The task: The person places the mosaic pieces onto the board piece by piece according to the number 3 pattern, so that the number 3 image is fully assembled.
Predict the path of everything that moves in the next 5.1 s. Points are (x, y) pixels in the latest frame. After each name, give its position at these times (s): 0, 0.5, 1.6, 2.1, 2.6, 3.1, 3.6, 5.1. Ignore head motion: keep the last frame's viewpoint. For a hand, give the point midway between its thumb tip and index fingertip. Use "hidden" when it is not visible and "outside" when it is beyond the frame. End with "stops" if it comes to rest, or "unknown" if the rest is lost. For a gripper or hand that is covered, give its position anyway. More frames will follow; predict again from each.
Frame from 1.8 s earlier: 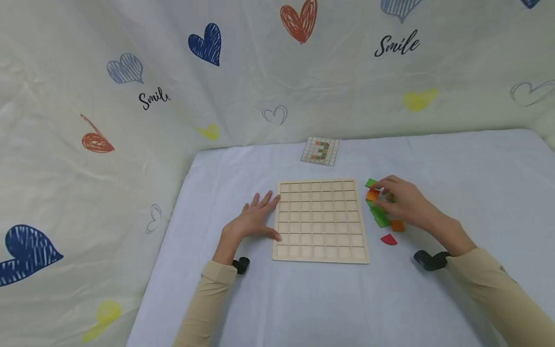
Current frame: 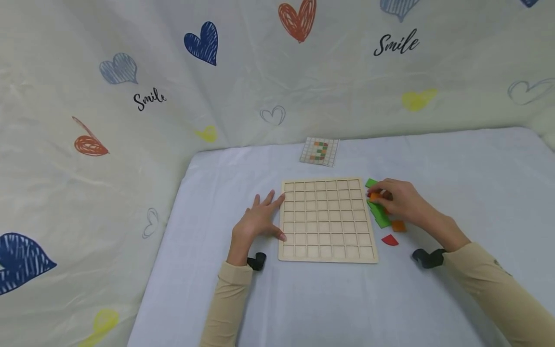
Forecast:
orange square tile: (375, 197) (374, 196) (347, 192) (332, 190) (318, 192) (312, 194) stops
right hand: (378, 199) (379, 199) (358, 192) (342, 192) (327, 193) (321, 196) (318, 195) (355, 188)

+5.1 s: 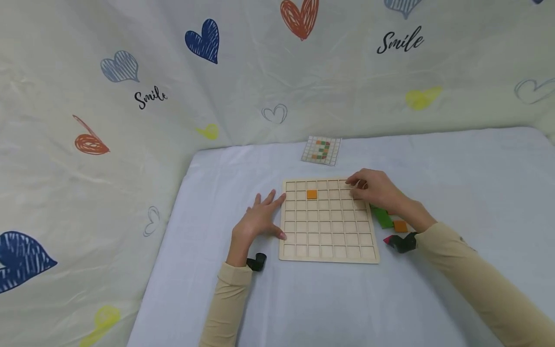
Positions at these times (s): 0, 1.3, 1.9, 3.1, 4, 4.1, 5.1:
green square tile: hidden (375, 182) (360, 184) (336, 187) (322, 193) stops
right hand: (357, 188) (381, 180) (371, 181) (345, 188) (331, 193) (330, 193) (335, 193)

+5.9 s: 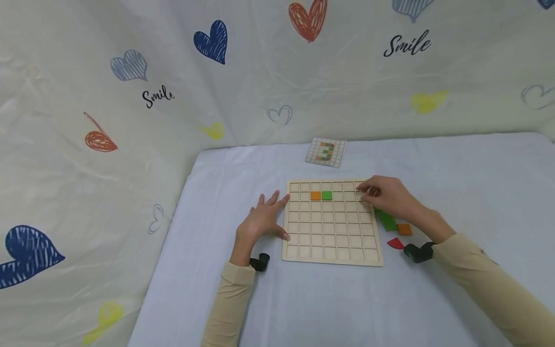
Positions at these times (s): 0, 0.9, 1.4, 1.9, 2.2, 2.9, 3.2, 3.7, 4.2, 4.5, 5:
red quarter-circle tile: hidden (380, 194) (379, 193) (373, 188) (364, 192) (343, 194) (338, 196) stops
right hand: (368, 195) (385, 197) (383, 196) (379, 189) (369, 194) (350, 192) (345, 194) (345, 194) (353, 194) (367, 195) (381, 200)

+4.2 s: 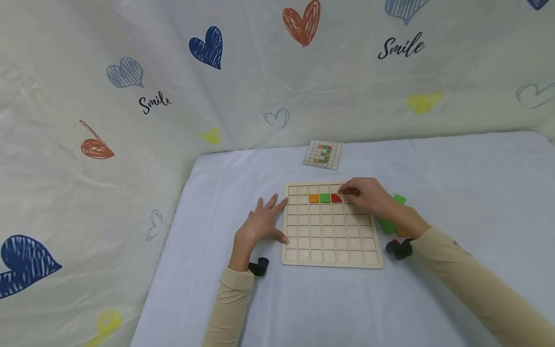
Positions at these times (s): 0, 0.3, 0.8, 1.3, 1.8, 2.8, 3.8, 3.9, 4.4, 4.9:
green square tile: (377, 208) (377, 208) (377, 208) (378, 207) (376, 200) (350, 202) (340, 207) stops
right hand: (350, 196) (365, 197) (379, 201) (383, 209) (383, 198) (359, 203) (349, 207) stops

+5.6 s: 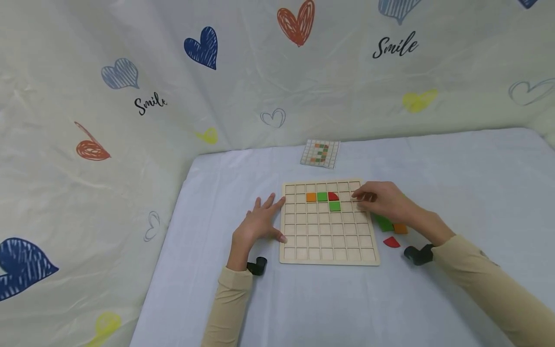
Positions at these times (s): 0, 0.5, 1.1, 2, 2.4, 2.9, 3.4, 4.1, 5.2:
orange square tile: (391, 212) (391, 212) (391, 212) (392, 210) (389, 205) (374, 209) (357, 210) (342, 213) (336, 216)
right hand: (364, 203) (383, 200) (399, 196) (399, 212) (394, 204) (382, 208) (367, 210) (351, 214) (345, 219)

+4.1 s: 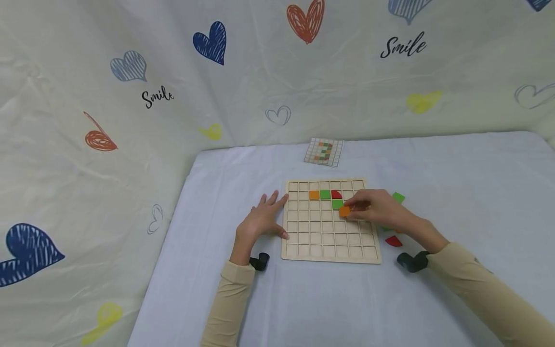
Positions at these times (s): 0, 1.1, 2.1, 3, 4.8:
green square tile: (383, 216) (383, 216) (383, 216) (381, 214) (335, 210)
right hand: (354, 213) (348, 217) (378, 218) (387, 215) (347, 213)

